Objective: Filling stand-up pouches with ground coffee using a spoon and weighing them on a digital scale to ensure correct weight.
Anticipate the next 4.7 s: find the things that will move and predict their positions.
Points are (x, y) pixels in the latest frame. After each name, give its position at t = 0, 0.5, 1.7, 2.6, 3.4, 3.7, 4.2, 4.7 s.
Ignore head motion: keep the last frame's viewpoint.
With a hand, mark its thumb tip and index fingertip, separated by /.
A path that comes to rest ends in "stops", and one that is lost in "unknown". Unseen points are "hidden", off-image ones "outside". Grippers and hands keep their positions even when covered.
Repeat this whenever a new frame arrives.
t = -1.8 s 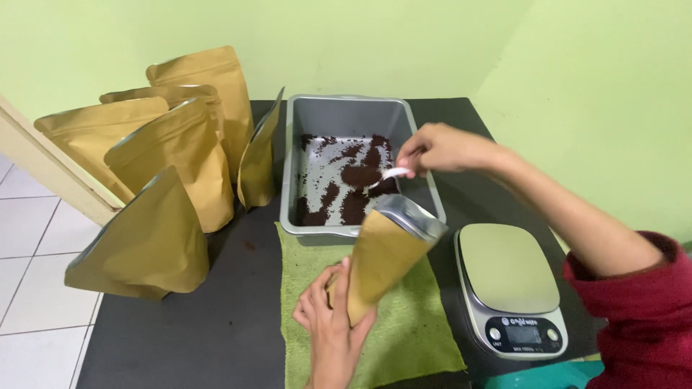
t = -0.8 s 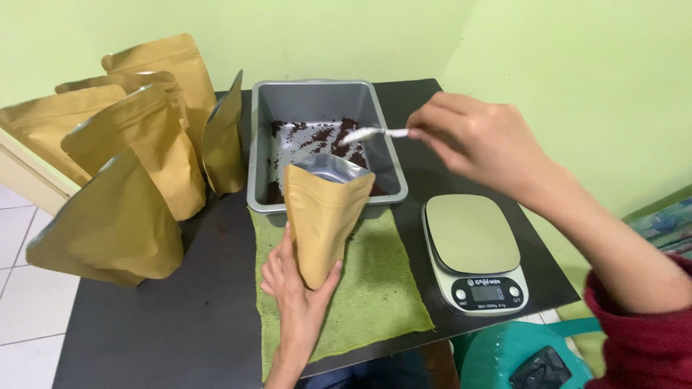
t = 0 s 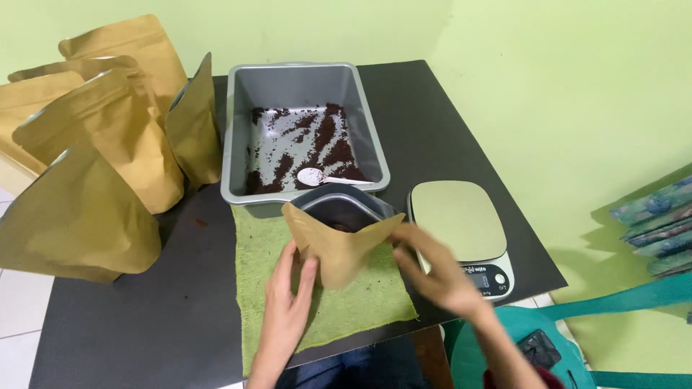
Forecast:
kraft stand-up pouch: (339, 234) (352, 230) (492, 171) (489, 168) (489, 168) (489, 169) (374, 199) (327, 220)
left hand: (312, 263)/(310, 239) (316, 253)/(327, 256) (304, 263)/(301, 240) (316, 264)/(319, 255) (309, 266)/(310, 257) (314, 266)/(317, 255) (349, 271)/(303, 193) (339, 256)/(319, 217)
right hand: (394, 250)/(382, 232) (376, 251)/(370, 244) (505, 201)/(504, 210) (340, 279)/(332, 273) (434, 260)/(435, 247) (521, 190)/(535, 181) (409, 209)/(407, 225) (365, 233)/(363, 240)

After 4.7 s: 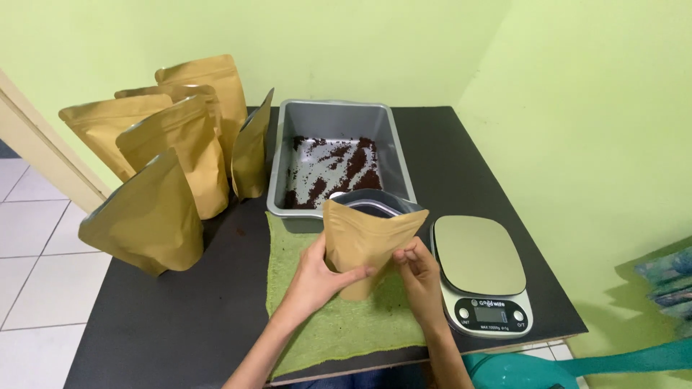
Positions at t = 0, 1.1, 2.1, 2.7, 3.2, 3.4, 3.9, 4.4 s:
kraft stand-up pouch: (365, 240) (365, 255) (366, 256) (368, 259) (368, 258) (369, 258) (366, 255) (256, 222)
left hand: (376, 273)/(357, 237) (370, 271)/(359, 268) (375, 267)/(370, 259) (375, 252)/(367, 251) (381, 233)/(375, 223) (378, 233)/(373, 222) (333, 227)/(342, 233) (198, 217)/(215, 247)
right hand: (399, 255)/(396, 263) (368, 271)/(369, 255) (381, 252)/(381, 256) (386, 243)/(390, 241) (382, 233)/(404, 219) (385, 230)/(404, 218) (410, 227)/(403, 237) (430, 231)/(410, 213)

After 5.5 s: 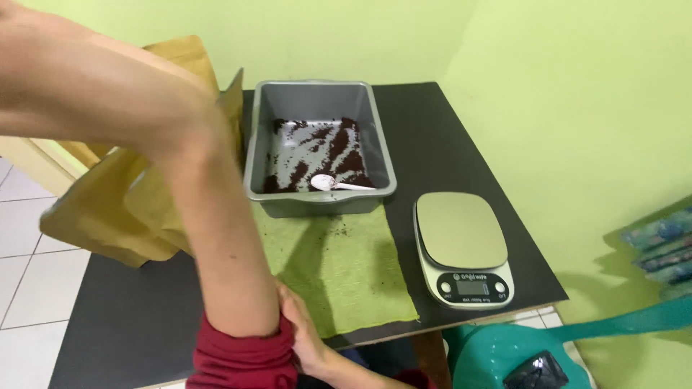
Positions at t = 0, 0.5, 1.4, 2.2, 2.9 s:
kraft stand-up pouch: (232, 113) (232, 113) (232, 113) (190, 134) (180, 68)
left hand: outside/(19, 41) (184, 1)/(195, 24) (259, 161)/(246, 179) outside (275, 111)/(278, 73)
right hand: (281, 284)/(247, 282) (295, 314)/(283, 312) (373, 168)/(388, 156) (227, 119)/(212, 108) (326, 39)/(284, 19)

